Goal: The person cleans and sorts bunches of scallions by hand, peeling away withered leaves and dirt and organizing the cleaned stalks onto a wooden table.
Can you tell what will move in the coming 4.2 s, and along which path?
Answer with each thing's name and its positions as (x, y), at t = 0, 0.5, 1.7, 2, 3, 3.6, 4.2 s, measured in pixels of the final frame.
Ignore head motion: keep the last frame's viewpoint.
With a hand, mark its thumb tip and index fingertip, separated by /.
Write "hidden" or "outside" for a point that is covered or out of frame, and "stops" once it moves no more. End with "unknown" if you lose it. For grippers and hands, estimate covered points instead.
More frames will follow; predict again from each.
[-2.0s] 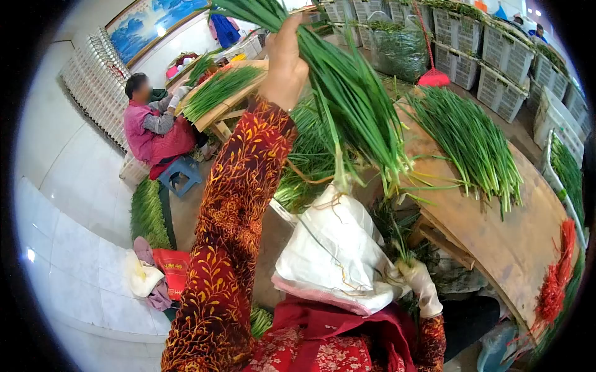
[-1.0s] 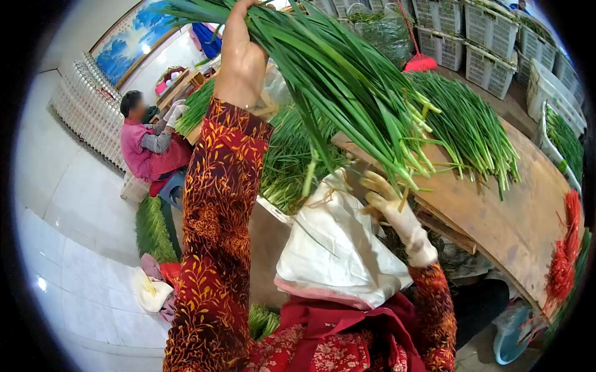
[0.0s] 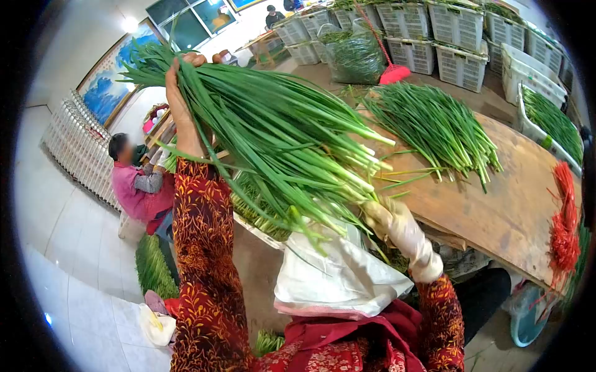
large bunch of scallions: (270, 130) (272, 144) (302, 146) (297, 146) (294, 149) (287, 146) (251, 136)
left hand: (170, 61)/(184, 62) (179, 77)/(187, 75) (234, 75)/(242, 71) (221, 78)/(233, 72) (230, 74)/(241, 73) (215, 79)/(223, 76) (172, 83)/(189, 79)
right hand: (368, 213)/(359, 207) (371, 198)/(360, 187) (407, 154)/(377, 155) (379, 167)/(366, 162) (365, 180)/(352, 174) (400, 171)/(387, 181) (410, 279)/(415, 281)

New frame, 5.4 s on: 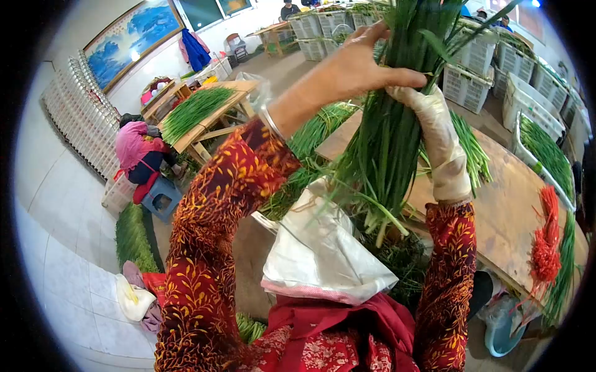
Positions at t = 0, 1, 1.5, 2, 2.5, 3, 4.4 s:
large bunch of scallions: (396, 116) (279, 117) (294, 109) (294, 121) (277, 133) (242, 136) (283, 131)
left hand: (415, 81)/(399, 35) (229, 55)/(232, 58) (249, 43)/(252, 48) (246, 50)/(251, 53) (235, 74)/(239, 77) (196, 102)/(195, 89) (219, 63)/(222, 61)
right hand: (393, 87)/(389, 72) (400, 241)/(394, 248) (378, 145)/(379, 144) (359, 153)/(356, 160) (383, 162)/(383, 166) (487, 119)/(486, 121) (359, 182)/(343, 181)

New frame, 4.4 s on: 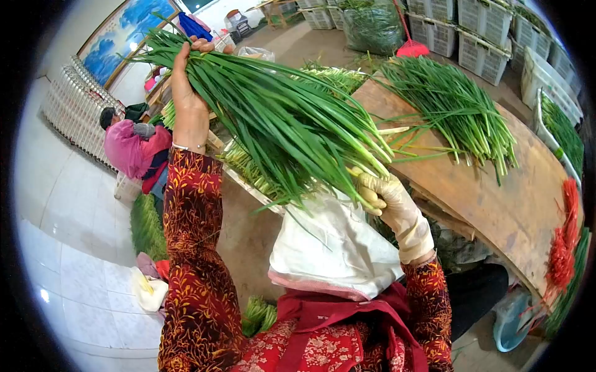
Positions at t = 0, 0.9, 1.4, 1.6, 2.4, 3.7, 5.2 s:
large bunch of scallions: (275, 112) (267, 104) (277, 98) (283, 89) (279, 97) (267, 95) (277, 99)
left hand: (188, 45)/(193, 42) (188, 21)/(191, 25) (205, 20)/(205, 23) (205, 17)/(206, 21) (211, 23)/(219, 25) (192, 30)/(198, 32) (196, 21)/(196, 30)
right hand: (369, 172)/(350, 169) (381, 156)/(378, 155) (382, 212)/(391, 189) (351, 173)/(340, 164) (341, 190)/(339, 171) (406, 239)/(403, 242) (336, 204)/(333, 205)

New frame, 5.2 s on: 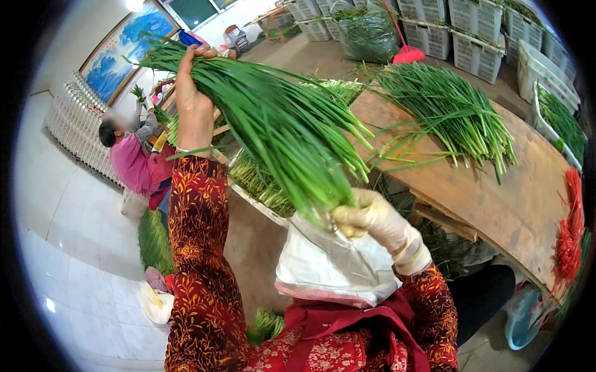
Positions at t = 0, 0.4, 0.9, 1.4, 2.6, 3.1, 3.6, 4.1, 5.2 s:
large bunch of scallions: (275, 116) (260, 113) (264, 114) (262, 110) (268, 102) (247, 128) (301, 116) (409, 113) (411, 111)
pile of cleaned scallions: (452, 112) (452, 112) (452, 112) (452, 112) (452, 112) (452, 112) (452, 112) (452, 112) (464, 112)
left hand: (193, 45)/(194, 53) (173, 52)/(178, 55) (164, 55)/(169, 58) (167, 46)/(169, 52) (178, 35)/(185, 35) (173, 77)/(176, 78) (219, 40)/(228, 38) (370, 37)/(383, 45) (408, 134)/(394, 120)
right hand: (333, 213)/(331, 214) (342, 264)/(340, 255) (336, 196)/(323, 202) (395, 168)/(386, 172) (418, 181)/(414, 155) (422, 86)/(423, 91) (486, 186)/(478, 188) (427, 252)/(423, 258) (487, 109)/(490, 100)

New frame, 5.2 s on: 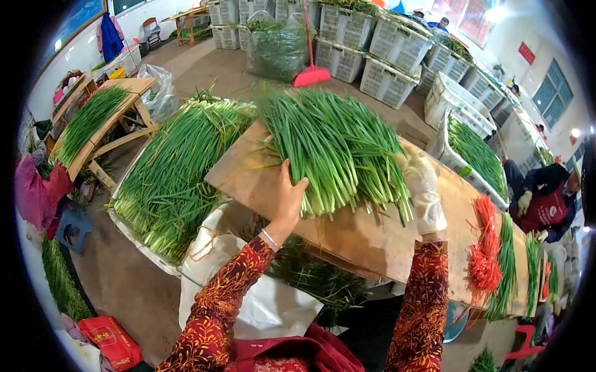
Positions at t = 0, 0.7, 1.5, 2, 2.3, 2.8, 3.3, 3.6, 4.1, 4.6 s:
large bunch of scallions: (312, 153) (312, 149) (329, 156) hidden hidden hidden hidden hidden hidden hidden
pile of cleaned scallions: (371, 153) (370, 153) (361, 160) (341, 151) stops
left hand: (305, 179)/(290, 161) (298, 154)/(282, 144) (329, 157)/(326, 134) (184, 223)/(174, 202) (147, 200)/(135, 183) (199, 132)/(177, 119) (190, 130)/(167, 122) (192, 135)/(172, 125) (192, 139)/(173, 125) (189, 139)/(168, 126)
right hand: (401, 157)/(405, 146) (407, 153)/(422, 146) (379, 178)/(392, 169) (300, 234)/(303, 220) (234, 264)/(230, 257) (246, 252)/(241, 247) (252, 252)/(249, 251) stops

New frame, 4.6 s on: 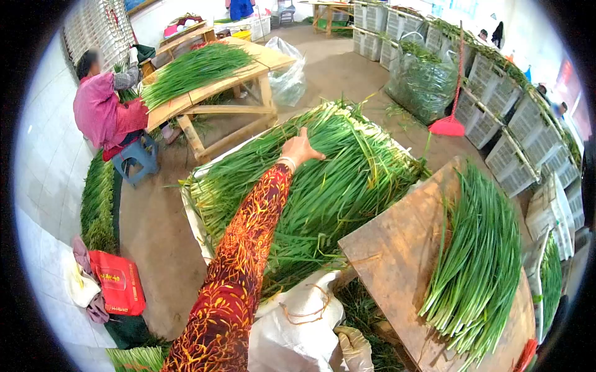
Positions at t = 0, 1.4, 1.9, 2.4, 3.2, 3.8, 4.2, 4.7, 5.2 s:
bunch of scallions with withered leaves: (321, 181) (287, 236) (260, 255) (266, 266) (251, 289) (238, 290) (224, 285) (216, 285) (186, 262)
left hand: (323, 159)/(300, 128) (267, 269)/(276, 243) (272, 284)/(270, 223) (305, 308)/(321, 263) (299, 323)/(308, 295) (289, 308)/(271, 261) (270, 304)/(234, 235) (268, 341)/(262, 286) (215, 291)/(198, 220)
right hand: (347, 336)/(343, 330) (364, 165)/(370, 150) (324, 270)/(323, 256) (409, 273)/(403, 253) (302, 319)/(310, 289) (348, 353)/(311, 314) (339, 293)/(315, 264) (275, 290)/(274, 254) (275, 255)/(270, 212)

